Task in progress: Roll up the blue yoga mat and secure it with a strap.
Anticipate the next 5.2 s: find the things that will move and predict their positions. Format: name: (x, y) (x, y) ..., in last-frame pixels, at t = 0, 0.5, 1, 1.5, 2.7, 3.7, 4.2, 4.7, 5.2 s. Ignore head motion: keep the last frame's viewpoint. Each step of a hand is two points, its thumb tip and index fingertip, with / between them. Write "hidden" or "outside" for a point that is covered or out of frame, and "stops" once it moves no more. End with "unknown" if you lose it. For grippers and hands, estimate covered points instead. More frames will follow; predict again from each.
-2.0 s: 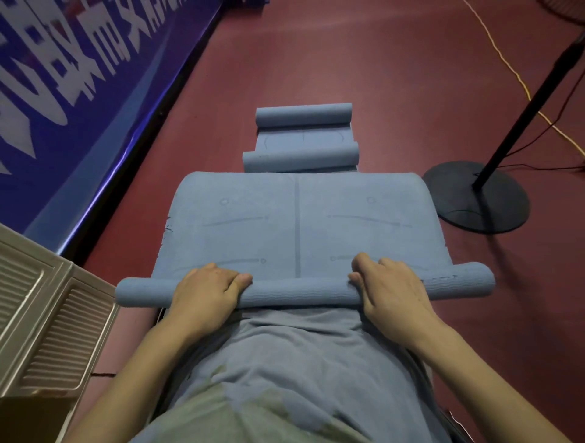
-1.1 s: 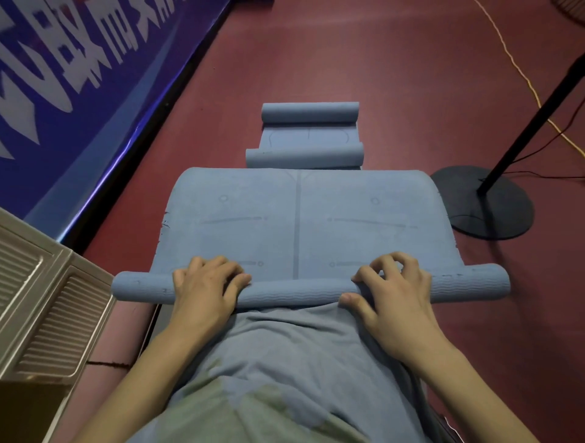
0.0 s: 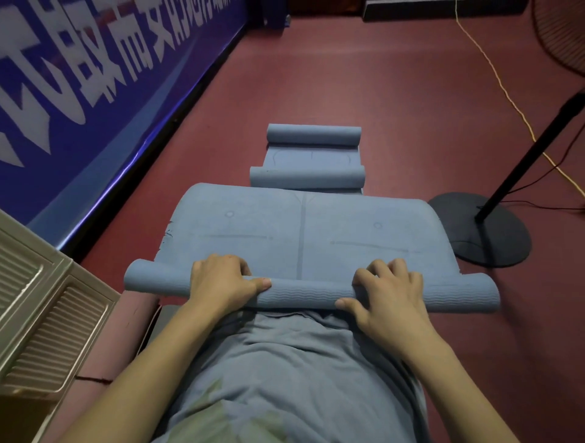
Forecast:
blue yoga mat: (306, 270) (305, 263) (306, 253) (301, 249) (304, 234) (298, 279) (299, 276) (300, 265) (302, 256)
left hand: (268, 273)/(244, 276) (288, 297)/(263, 280) (287, 259)/(254, 269) (277, 259)/(263, 262) (291, 265)/(270, 240) (251, 317)/(254, 299) (279, 317)/(258, 290) (279, 284)/(259, 265) (284, 254)/(261, 257)
right hand: (337, 298)/(358, 293) (343, 274)/(361, 275) (335, 272)/(353, 270) (335, 262)/(347, 256) (322, 260)/(349, 243) (333, 327)/(352, 302) (328, 315)/(347, 296) (328, 284)/(341, 270) (324, 281)/(340, 262)

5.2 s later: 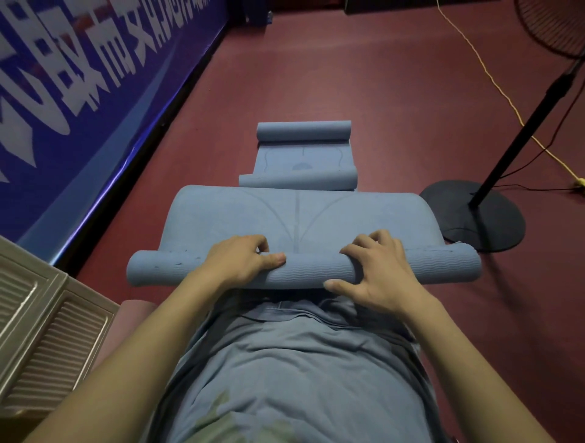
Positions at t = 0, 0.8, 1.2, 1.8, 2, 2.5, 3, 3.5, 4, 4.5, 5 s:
blue yoga mat: (302, 255) (297, 248) (301, 238) (300, 273) (303, 296) (301, 289) (300, 277) (300, 265) (299, 259) (299, 249) (303, 243)
left hand: (284, 255)/(261, 259) (259, 294)/(262, 250) (270, 267)/(267, 238) (264, 320)/(260, 285) (261, 344)/(258, 310) (263, 337)/(270, 295) (262, 324)/(262, 284) (264, 314)/(262, 266) (265, 300)/(266, 256) (274, 292)/(264, 241) (279, 288)/(268, 241)
right hand: (325, 279)/(341, 258) (328, 248)/(345, 243) (326, 223)/(343, 231) (323, 299)/(356, 280) (329, 345)/(361, 309) (323, 314)/(348, 299) (320, 272)/(347, 273) (324, 241)/(333, 248) (329, 237)/(342, 244) (322, 219)/(339, 228) (317, 202)/(342, 225)

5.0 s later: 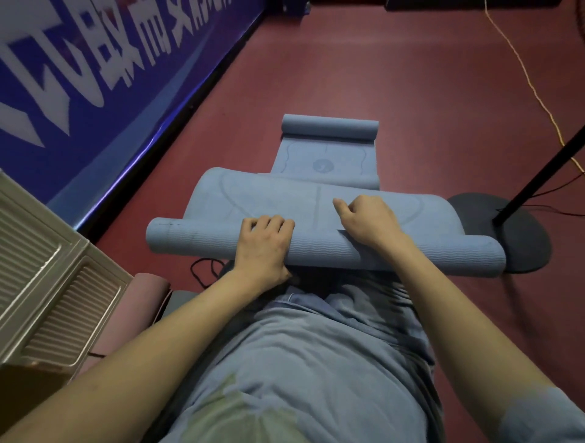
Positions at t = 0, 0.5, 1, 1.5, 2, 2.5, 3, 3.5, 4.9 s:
blue yoga mat: (320, 238) (324, 228) (324, 221) (321, 216) (319, 220) (309, 278) (307, 278) (318, 281) (318, 256)
left hand: (291, 280)/(285, 232) (297, 259)/(292, 226) (301, 242)/(286, 206) (301, 255)/(281, 209) (278, 244)/(274, 212) (254, 312)/(249, 276) (255, 317)/(253, 279) (257, 322)/(263, 278) (274, 269)/(266, 244)
right hand: (339, 199)/(362, 224) (408, 262)/(381, 218) (411, 252)/(383, 221) (395, 252)/(383, 211) (387, 256)/(386, 224) (386, 330)/(381, 287) (370, 336)/(371, 278) (377, 347)/(385, 281) (372, 265)/(390, 252)

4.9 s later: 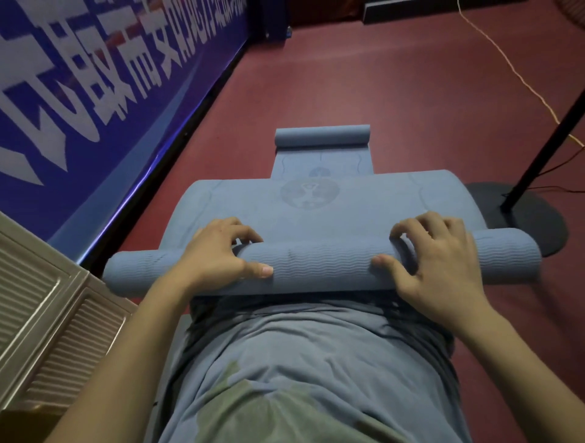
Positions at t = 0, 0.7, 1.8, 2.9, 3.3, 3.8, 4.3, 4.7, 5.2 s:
blue yoga mat: (318, 254) (317, 237) (314, 227) (321, 282) (313, 263) (311, 253) (314, 242) (315, 227) (311, 248)
left hand: (272, 271)/(263, 248) (267, 223)/(253, 233) (260, 259)/(261, 214) (247, 331)/(253, 283) (258, 305)/(260, 255) (250, 263)/(252, 236) (262, 287)/(251, 230) (254, 270)/(257, 219) (251, 284)/(252, 248)
right hand: (377, 255)/(394, 241) (364, 248)/(376, 210) (373, 260)/(379, 213) (393, 334)/(393, 269) (372, 297)/(376, 243) (374, 264)/(385, 234) (361, 249)/(378, 210) (364, 273)/(372, 211) (375, 289)/(381, 229)

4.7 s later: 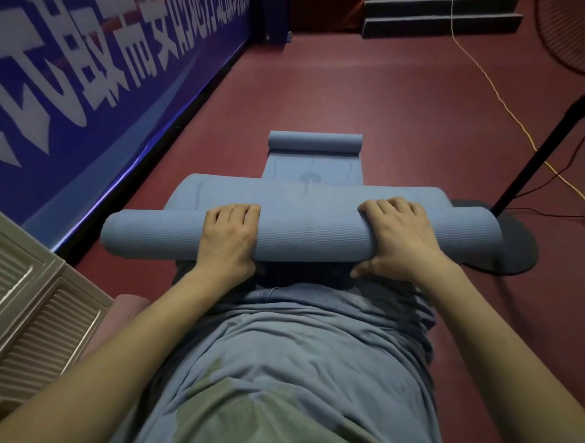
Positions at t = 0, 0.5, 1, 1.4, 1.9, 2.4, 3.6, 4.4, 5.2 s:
blue yoga mat: (305, 230) (301, 251) (301, 275) (297, 268) (296, 258) (297, 249) (295, 221) (305, 251) (303, 259)
left hand: (242, 269)/(248, 219) (238, 283)/(242, 247) (237, 317)/(244, 271) (239, 311)/(250, 248) (238, 303)/(239, 247) (234, 283)/(245, 228) (245, 265)/(241, 208) (234, 293)/(239, 244) (223, 297)/(261, 241)
right hand: (351, 279)/(362, 218) (361, 295)/(370, 237) (353, 327)/(365, 260) (346, 309)/(361, 254) (348, 276)/(355, 235) (349, 245)/(351, 228) (344, 255)/(350, 200) (351, 292)/(358, 234) (341, 274)/(355, 242)

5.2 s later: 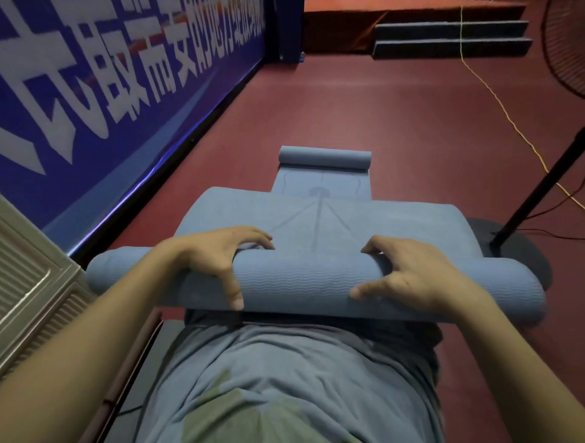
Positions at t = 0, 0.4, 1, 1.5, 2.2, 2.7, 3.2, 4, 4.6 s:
blue yoga mat: (314, 275) (313, 269) (309, 253) (308, 247) (314, 246) (316, 283) (314, 256) (316, 242) (324, 258)
left hand: (235, 309)/(272, 255) (246, 296)/(277, 240) (263, 245)/(266, 233) (252, 295)/(261, 226) (259, 282)/(269, 223) (248, 336)/(270, 263) (249, 280)/(265, 223) (250, 306)/(256, 225) (251, 302)/(264, 246)
right hand: (351, 291)/(365, 260) (361, 275)/(376, 254) (348, 248)/(364, 239) (342, 299)/(360, 229) (344, 292)/(355, 227) (345, 337)/(354, 269) (345, 256)/(362, 240) (340, 296)/(358, 236) (356, 307)/(369, 249)

